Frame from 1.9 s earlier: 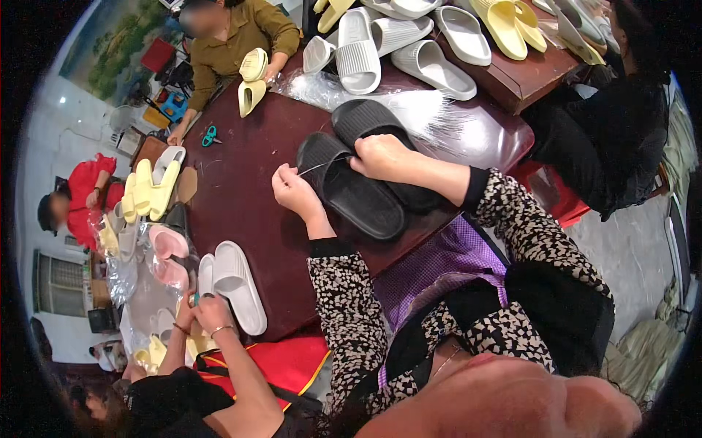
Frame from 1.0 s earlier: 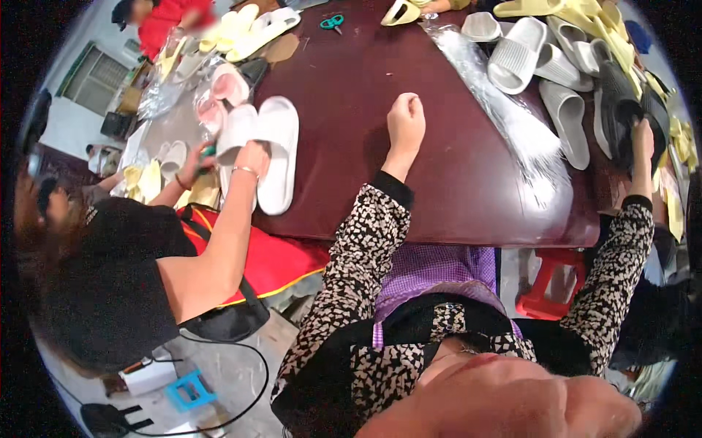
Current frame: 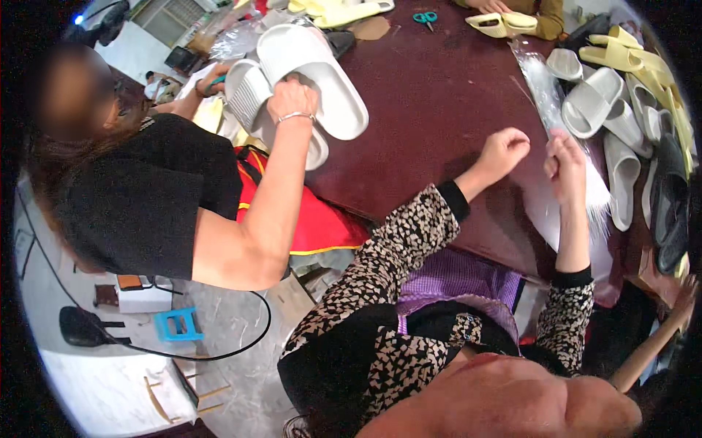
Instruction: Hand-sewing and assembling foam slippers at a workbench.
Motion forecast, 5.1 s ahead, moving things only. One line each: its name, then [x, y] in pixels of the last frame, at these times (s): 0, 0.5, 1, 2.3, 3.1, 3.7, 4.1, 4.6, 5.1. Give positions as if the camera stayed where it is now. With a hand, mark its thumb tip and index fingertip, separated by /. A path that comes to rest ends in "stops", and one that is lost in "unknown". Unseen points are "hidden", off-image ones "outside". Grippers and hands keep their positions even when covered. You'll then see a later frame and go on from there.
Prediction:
thin clear plastic tie: [545, 153] [528, 152] [535, 166] [546, 145] [540, 168] [544, 185] [540, 195] [540, 192] [552, 169]
left hand: [526, 144]/[526, 143] [528, 143]/[528, 145] [533, 160]/[535, 162] [531, 169]/[535, 166] [530, 173]/[531, 171] [516, 213]/[519, 209] [515, 218]/[518, 211] [513, 216]/[517, 207] [435, 194]/[437, 180]
right hand: [557, 139]/[552, 131] [527, 156]/[524, 152] [539, 143]/[537, 141] [542, 141]/[537, 140] [546, 137]/[540, 135] [559, 135]/[552, 133] stops

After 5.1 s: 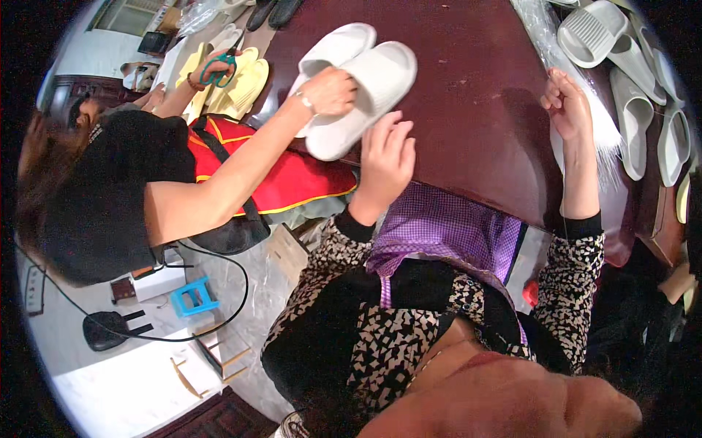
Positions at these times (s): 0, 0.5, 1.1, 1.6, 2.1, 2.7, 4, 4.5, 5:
pair of white slippers: [353, 88] [353, 88] [482, 106] [516, 128] stops
thin clear plastic tie: [551, 107] [561, 102] [552, 94] [556, 92] [553, 92] [551, 95] [525, 156] [513, 167] [518, 95]
left hand: [410, 141]/[409, 125] [409, 141]/[403, 123] [463, 120]/[462, 99] [499, 81]/[499, 74] [506, 65]/[503, 61] [330, 91]/[331, 96] [489, 166]/[494, 156] [478, 153]/[482, 147] [495, 84]/[493, 81]
right hand: [555, 70]/[547, 70] [565, 66]/[558, 65] [552, 67]/[549, 68] [553, 65]/[550, 69] [553, 65]/[550, 70] [551, 66]/[546, 68] [555, 120]/[554, 117] [539, 152]/[543, 149] [545, 105]/[550, 104]

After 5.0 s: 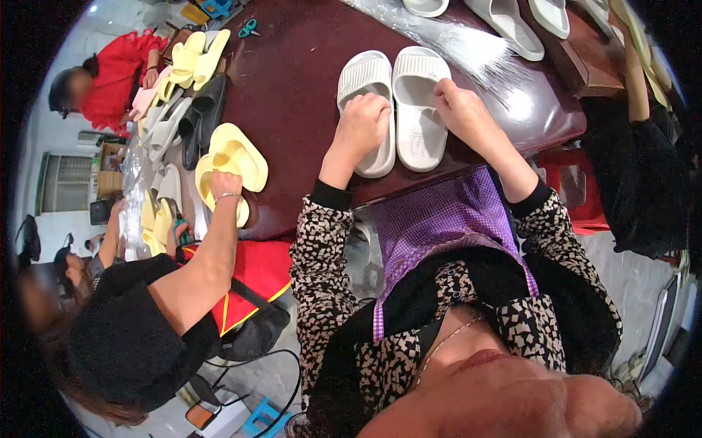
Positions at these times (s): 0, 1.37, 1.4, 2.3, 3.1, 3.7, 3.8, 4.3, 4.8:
thin clear plastic tie: [412, 105] [421, 119] [420, 119] [416, 119] hidden hidden hidden hidden hidden
thin clear plastic tie: hidden hidden hidden [459, 54] [407, 47] [404, 51] [398, 55] [407, 54] [397, 68]
left hand: [389, 111]/[387, 109] [416, 123]/[415, 122] [414, 123]/[413, 122] [411, 120]/[410, 121] [410, 124]/[411, 115] [404, 70]/[404, 66] [400, 73]/[399, 70] [397, 75]/[397, 73] [388, 68]/[389, 66]
right hand: [439, 96]/[442, 92] [449, 54]/[462, 52] [446, 55]/[459, 53] [451, 55]/[457, 55] [417, 56]/[417, 53] [407, 55]/[407, 53] [402, 58]/[401, 55] [412, 49]/[410, 51] [407, 69]/[408, 69]

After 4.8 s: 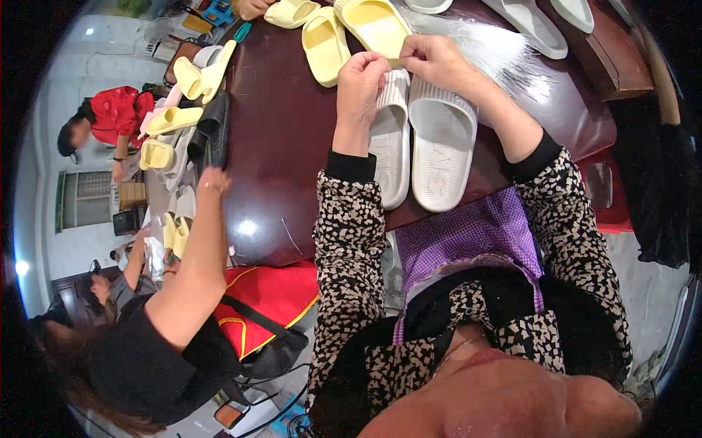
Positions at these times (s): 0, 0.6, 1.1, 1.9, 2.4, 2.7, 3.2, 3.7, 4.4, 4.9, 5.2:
pair of white slippers: [417, 137] [417, 137] [417, 137] [417, 137] [417, 137] [417, 137] [435, 126] [476, 152] [615, 47] [646, 90] [646, 90]
thin clear plastic tie: [395, 59] [397, 60] [398, 59] [397, 59] [380, 58] hidden hidden hidden hidden hidden hidden
left hand: [386, 61]/[386, 58] [386, 59]/[385, 55] [387, 58]/[384, 54] [390, 61]/[390, 56] [347, 60]/[350, 56] [339, 85]/[343, 84] [353, 82]/[359, 86] [348, 80]/[353, 84] [360, 107]/[365, 109] [358, 118]/[363, 119] [369, 113]/[371, 114]
right hand: [406, 60]/[407, 60] [410, 62]/[411, 60] [412, 60]/[412, 60] [406, 58]/[404, 55] [405, 47]/[402, 41] [427, 72]/[418, 60] [425, 116]/[432, 107] [488, 138]/[490, 130] unknown

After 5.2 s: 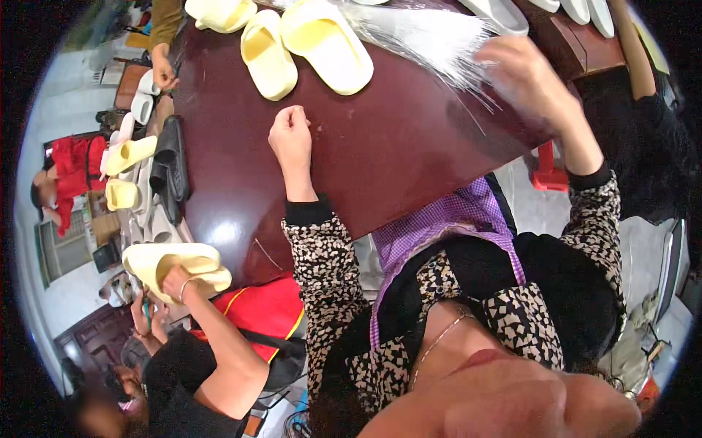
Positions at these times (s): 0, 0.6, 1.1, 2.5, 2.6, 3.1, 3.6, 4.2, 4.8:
pair of yellow slippers: [175, 270] [175, 270] [175, 270] [175, 270] [175, 270] [175, 270] [340, 14] [375, 6] outside
thin clear plastic tie: [469, 114] [467, 112] [459, 81] [605, 112] [573, 120] [441, 100] [337, 150] [349, 148] [333, 161]
left hand: [298, 107]/[302, 109] [299, 109]/[302, 111] [369, 83]/[359, 67] [402, 82]/[396, 68] [441, 93]/[436, 71] [389, 134]/[403, 124] [303, 112]/[313, 103] [318, 110]/[330, 101] [309, 126]/[320, 117]
right hand: [507, 59]/[487, 47] [473, 100]/[459, 94] [463, 77]/[455, 79] [634, 108]/[628, 98] [629, 99]/[623, 90] [486, 7]/outside [319, 26]/[312, 12] outside outside

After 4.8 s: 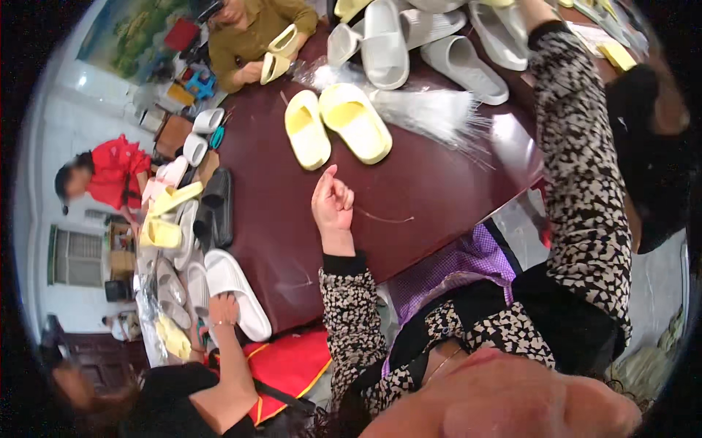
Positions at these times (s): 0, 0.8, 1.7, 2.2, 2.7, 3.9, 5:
pair of yellow slippers: [333, 126] [335, 112] [350, 71] [528, 51] [560, 49] [512, 24] [512, 24]
pair of yellow slippers: [499, 3] outside hidden hidden hidden hidden hidden
thin clear plastic tie: [347, 203] [345, 187] [337, 180] [333, 188] [351, 184] [390, 142] [405, 167]
left hand: [327, 171]/[336, 163] [325, 163]/[335, 156] [323, 166]/[330, 156] [319, 175]/[328, 166] [321, 177]/[329, 169] [377, 173]/[387, 171] [388, 185]/[391, 181]
right hand: outside [339, 117]/[329, 107] [345, 67]/[345, 60] [531, 36]/[526, 28] [543, 45]/[539, 42] [383, 121]/[373, 128] [383, 120]/[374, 126]

